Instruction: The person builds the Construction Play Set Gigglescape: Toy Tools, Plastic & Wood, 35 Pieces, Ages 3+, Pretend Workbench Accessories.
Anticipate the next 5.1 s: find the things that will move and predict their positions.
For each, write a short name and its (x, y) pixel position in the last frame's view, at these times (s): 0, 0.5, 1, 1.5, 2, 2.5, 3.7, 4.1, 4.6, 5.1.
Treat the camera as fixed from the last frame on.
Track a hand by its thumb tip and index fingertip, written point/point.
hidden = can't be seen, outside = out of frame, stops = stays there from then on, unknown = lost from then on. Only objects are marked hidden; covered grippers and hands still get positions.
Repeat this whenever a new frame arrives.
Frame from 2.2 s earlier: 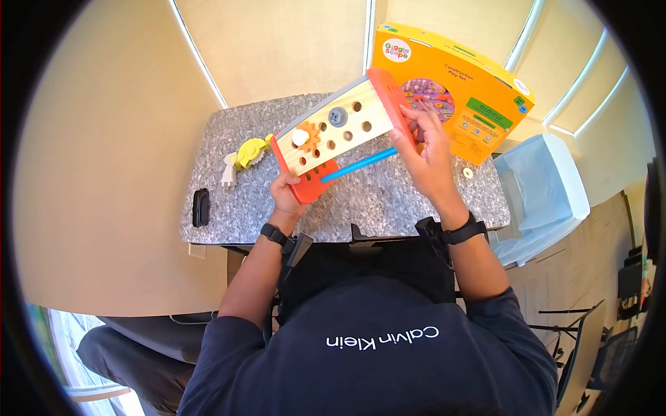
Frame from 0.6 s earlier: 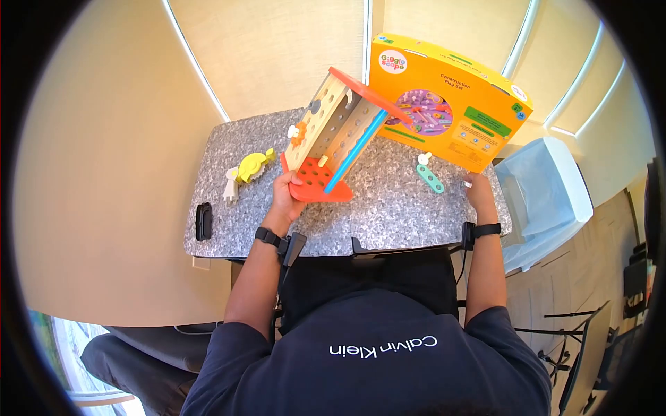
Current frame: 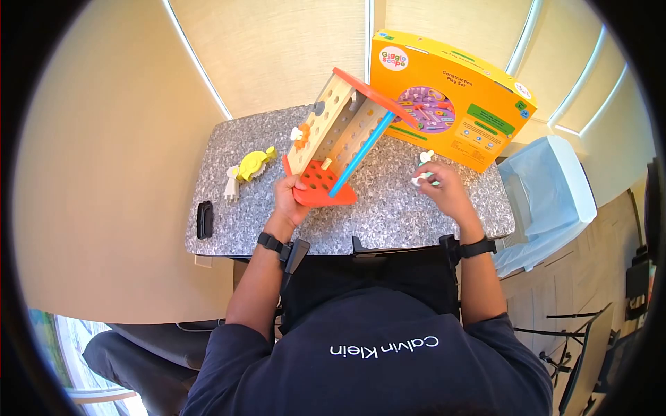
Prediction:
small cream toy nut: (416, 181) (375, 171) (347, 176) (333, 174) stops
left hand: (302, 179)/(316, 162) (312, 189)/(324, 169) (309, 192)/(322, 171) stops
right hand: (420, 179)/(416, 173) (371, 172)/(373, 165) (355, 176)/(345, 169) (335, 171)/(331, 166) (339, 171)/(332, 166) (332, 165)/(334, 162) (332, 165)/(336, 163) (340, 167)/(335, 166) (335, 161)/(332, 155) (335, 161)/(334, 158)

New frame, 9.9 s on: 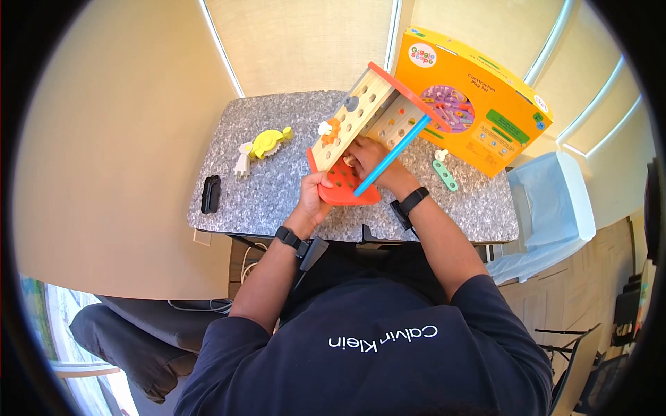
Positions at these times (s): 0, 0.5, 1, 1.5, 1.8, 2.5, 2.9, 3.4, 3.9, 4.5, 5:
wooden toy workbench with red ends: (368, 133) (367, 133) (367, 134) (367, 134) (366, 133) (369, 131) (370, 131) (371, 132) (370, 133) (373, 131) (347, 122)
left hand: (329, 178)/(342, 160) (328, 178)/(341, 159) (328, 179)/(341, 159) (327, 178)/(342, 161) (328, 179)/(341, 161) (329, 179)/(343, 155) (332, 176)/(345, 154) (335, 178)/(345, 157) (335, 178)/(346, 158) (336, 175)/(349, 156) (305, 166)/(302, 133)
right hand: (355, 157)/(351, 149) (352, 157)/(350, 153) (352, 159)/(351, 151) (350, 158)/(350, 151) (351, 158)/(349, 149) (353, 160)/(345, 143) (356, 159)/(351, 149) (356, 159)/(345, 149) (360, 160)/(352, 149) (454, 127)/(451, 109) (433, 130)/(419, 115)

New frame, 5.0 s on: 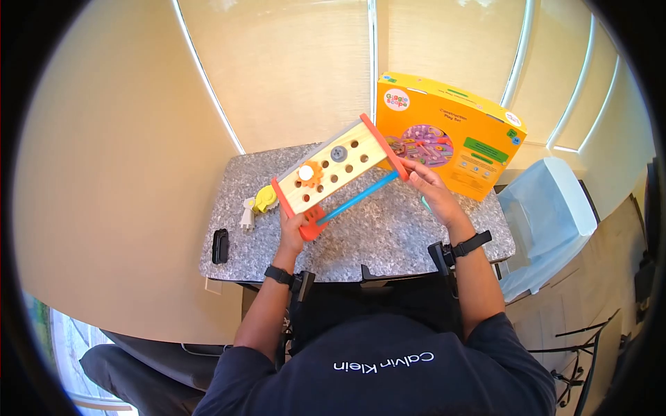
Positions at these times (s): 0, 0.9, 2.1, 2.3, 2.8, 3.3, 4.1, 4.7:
wooden toy workbench with red ends: (335, 174) (347, 189) (354, 199) stops
cream toy bolt: (429, 189) (429, 189) (429, 189) (429, 189) (429, 189) (429, 190) (404, 172) (395, 168)
left hand: (303, 216)/(298, 187) (316, 231)/(297, 191) (304, 194)/(298, 172) (309, 201)/(309, 177) (307, 201)/(309, 180) (307, 200)/(308, 178) (311, 199)/(308, 180) (396, 179)/(386, 168)
right hand: (409, 171)/(397, 159) (401, 194)/(400, 172) (406, 204)/(407, 184) (406, 204)/(406, 184) (428, 199)/(429, 177) (429, 194)/(431, 183) (416, 169)/(403, 160) (399, 162)/(391, 163)

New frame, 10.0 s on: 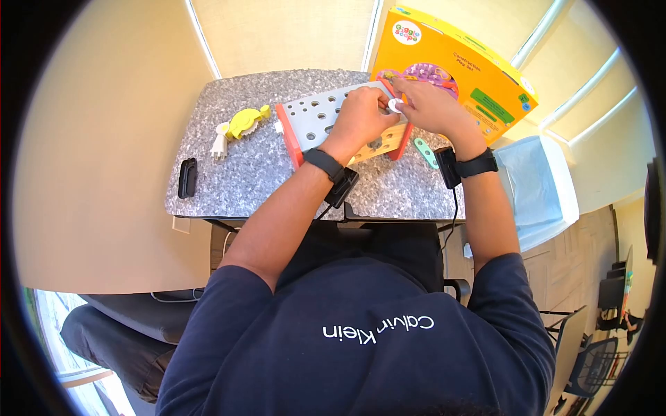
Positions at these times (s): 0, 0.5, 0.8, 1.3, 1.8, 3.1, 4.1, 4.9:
teal three-hole strip: (426, 153) (426, 153) (426, 153) (426, 153) (427, 152) (313, 128) stops
yellow toy circular saw: (240, 125) (240, 125) (240, 125) (240, 125) (240, 125) (242, 121) (290, 76) (307, 90)
left hand: (398, 113)/(386, 104) (398, 114)/(386, 103) (399, 116)/(386, 103) (322, 125)/(302, 97) (238, 141)/(218, 135) (232, 136)/(218, 136) (297, 88)/(292, 78) (295, 101)/(297, 84)
right hand: (393, 98)/(395, 84) (391, 97)/(402, 93) (389, 100)/(399, 98) (426, 105)/(438, 109) (426, 162)/(437, 153) (336, 104)/(337, 100) (350, 110)/(345, 102) (352, 106)/(343, 91)

